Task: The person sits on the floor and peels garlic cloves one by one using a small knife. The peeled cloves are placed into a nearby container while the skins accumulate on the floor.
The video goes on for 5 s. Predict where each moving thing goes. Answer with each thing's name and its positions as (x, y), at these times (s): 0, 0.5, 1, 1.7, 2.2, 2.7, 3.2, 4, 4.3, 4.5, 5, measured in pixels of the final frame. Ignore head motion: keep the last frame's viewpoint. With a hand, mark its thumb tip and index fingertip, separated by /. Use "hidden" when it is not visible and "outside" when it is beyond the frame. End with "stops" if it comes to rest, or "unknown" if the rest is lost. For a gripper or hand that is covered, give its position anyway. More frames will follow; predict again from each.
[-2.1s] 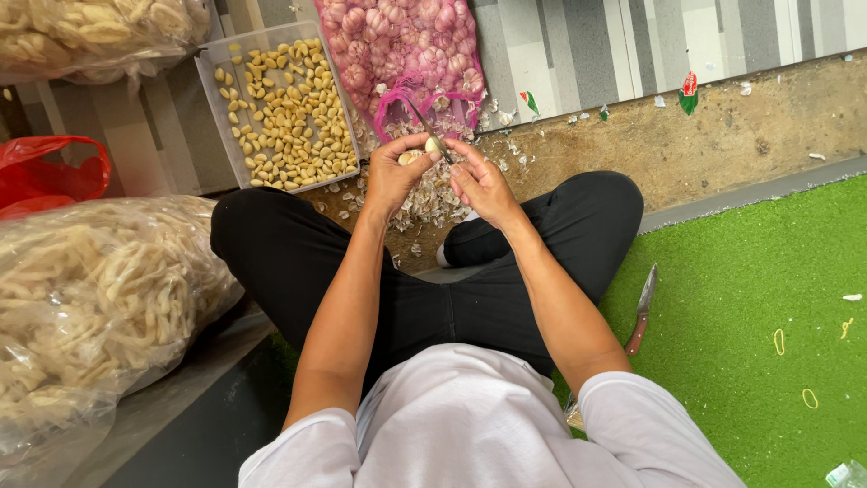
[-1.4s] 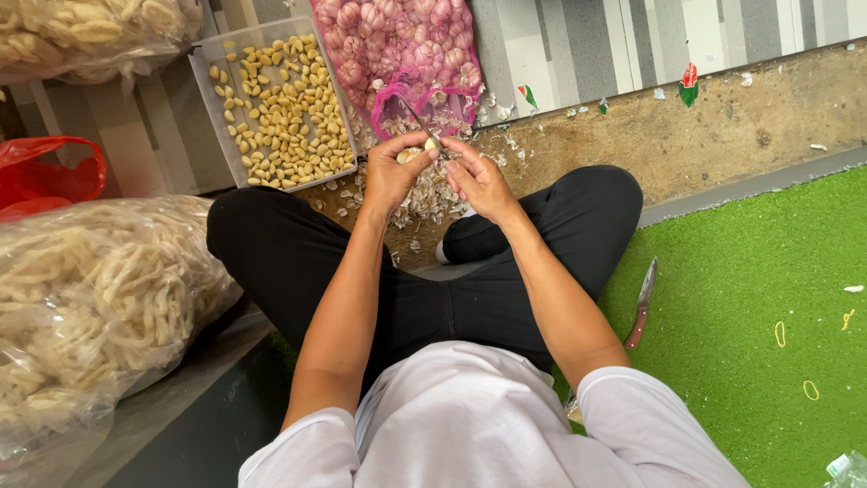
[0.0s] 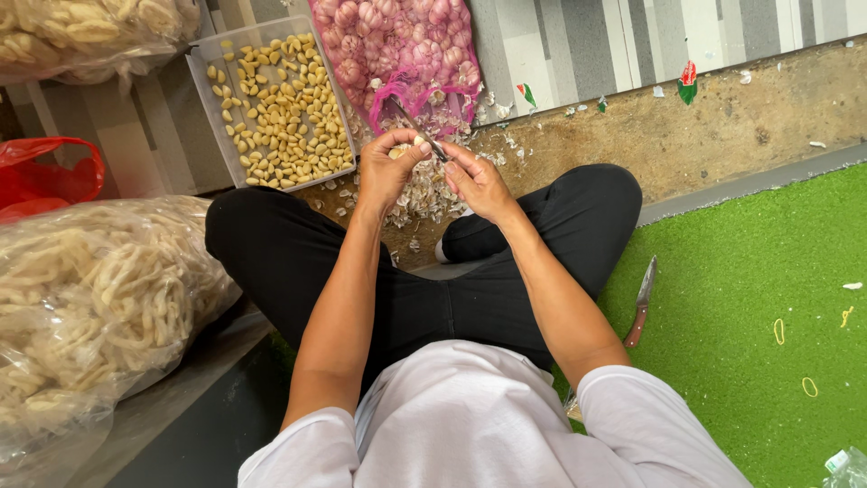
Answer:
white-handled knife: (428, 140) (429, 142) (439, 143) (446, 127) (430, 140) (422, 132) (425, 132) (433, 132) (447, 132) (448, 131) (453, 136)
garlic clove: (420, 141) (420, 142) (423, 140) (431, 146) (425, 143) (426, 144) (430, 147) (428, 144) (356, 109) hidden hidden
garlic clove: (397, 152) (397, 151) (401, 153) (406, 155) (400, 155) (402, 155) (402, 155) (403, 155) (369, 144) (352, 145) (392, 133)
left hand: (427, 146)/(422, 139) (425, 146)/(421, 138) (428, 144)/(423, 138) (427, 153)/(429, 131) (424, 148)/(422, 129) (423, 149)/(423, 127) (426, 154)/(427, 136) (428, 149)/(428, 134) (350, 122)/(337, 107) (326, 131)/(332, 121) (384, 140)/(384, 111)
right hand: (447, 168)/(437, 144) (444, 169)/(437, 141) (443, 166)/(440, 137) (457, 155)/(448, 136) (443, 166)/(435, 141) (445, 169)/(436, 142) (447, 166)/(439, 142) (447, 159)/(441, 134) (455, 156)/(449, 132) (455, 156)/(451, 132) (449, 163)/(455, 163)

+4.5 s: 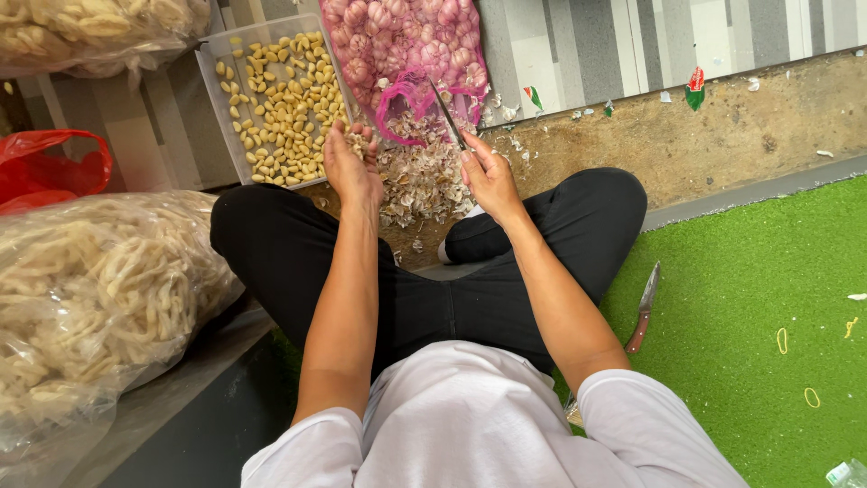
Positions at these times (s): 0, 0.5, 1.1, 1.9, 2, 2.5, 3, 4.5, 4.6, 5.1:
white-handled knife: (455, 131) (460, 137) (465, 134) (478, 128) (473, 127) (466, 132) (470, 132) (460, 116) (518, 120) (440, 124)
garlic clove: (359, 144) (399, 133) (451, 151) (424, 149) (424, 153) (429, 156) (433, 158) (418, 136) stops
left hand: (333, 129)/(339, 120) (391, 140)/(392, 111) (447, 153)/(453, 133) (404, 133)/(424, 140) (403, 131)/(423, 136) (426, 139)/(436, 147) (434, 156)/(445, 151) (420, 133)/(428, 125) (418, 133)/(422, 122) (420, 138)/(421, 133)
right hand: (461, 157)/(458, 133) (455, 164)/(461, 164) (456, 156)/(455, 149) (460, 155)/(454, 154) (461, 154)/(457, 147) (454, 157)/(452, 153) (460, 157)/(458, 151) (444, 145)/(434, 130) (496, 143)/(479, 123) (427, 154)/(423, 153)

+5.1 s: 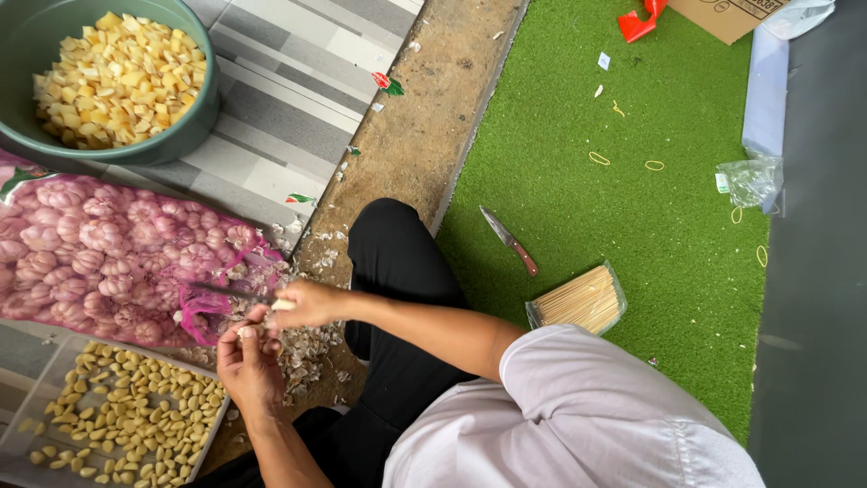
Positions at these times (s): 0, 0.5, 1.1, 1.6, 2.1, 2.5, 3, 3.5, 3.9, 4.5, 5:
white-handled knife: (255, 298) (246, 309) (248, 297) (242, 312) (306, 28) (249, 271) (215, 244) (202, 212) (225, 327) (221, 333) (218, 334)
garlic clove: (248, 332) (264, 323) (268, 320) (263, 326) (219, 335) (232, 333) (230, 340) (228, 340) (239, 336) (234, 337) (230, 339)
garlic clove: hidden hidden (264, 337) (245, 344) (224, 352) (235, 354) hidden hidden hidden hidden hidden
left hand: (247, 328)/(246, 323) (253, 322)/(266, 314) (247, 331)/(255, 325) (257, 328)/(259, 319) (202, 338)/(206, 323) (231, 334)/(227, 331) (229, 335)/(228, 336) (230, 338)/(225, 334) (239, 337)/(234, 332) (236, 336)/(230, 335) (230, 338)/(225, 337)
right hand: (269, 327)/(270, 325) (268, 337)/(265, 320) (270, 327)/(268, 317) (267, 337)/(257, 320) (291, 43)/(302, 10) (251, 286)/(268, 300) (222, 258)/(209, 249) (210, 218)/(207, 237) (248, 329)/(240, 325) (245, 335)/(230, 329) (247, 337)/(232, 331)

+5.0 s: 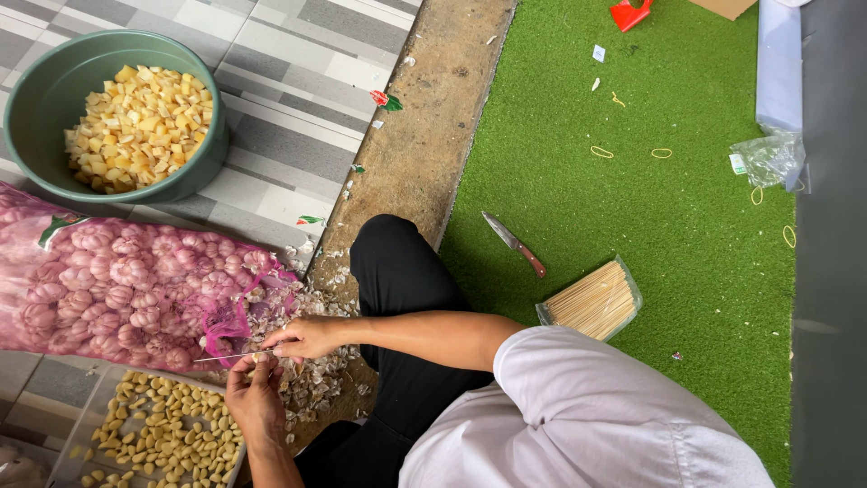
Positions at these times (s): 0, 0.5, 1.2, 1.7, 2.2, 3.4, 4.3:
white-handled knife: (249, 354) (254, 353) (253, 353) (126, 303) (240, 326) (238, 338) (250, 328)
garlic clove: (260, 358) (255, 357) (256, 357) (155, 385) (245, 338) stops
left hand: (260, 356)/(256, 356) (254, 356)/(252, 353) (255, 356)/(255, 350) (139, 372)/(136, 370) (243, 339)/(242, 333) (247, 341)/(242, 334) (253, 341)/(246, 335)
right hand: (276, 355)/(262, 350) (280, 354)/(264, 349) (279, 354)/(264, 349) (152, 308)/(145, 301) (268, 324)/(254, 323) (273, 339)/(252, 332) (280, 333)/(258, 328)

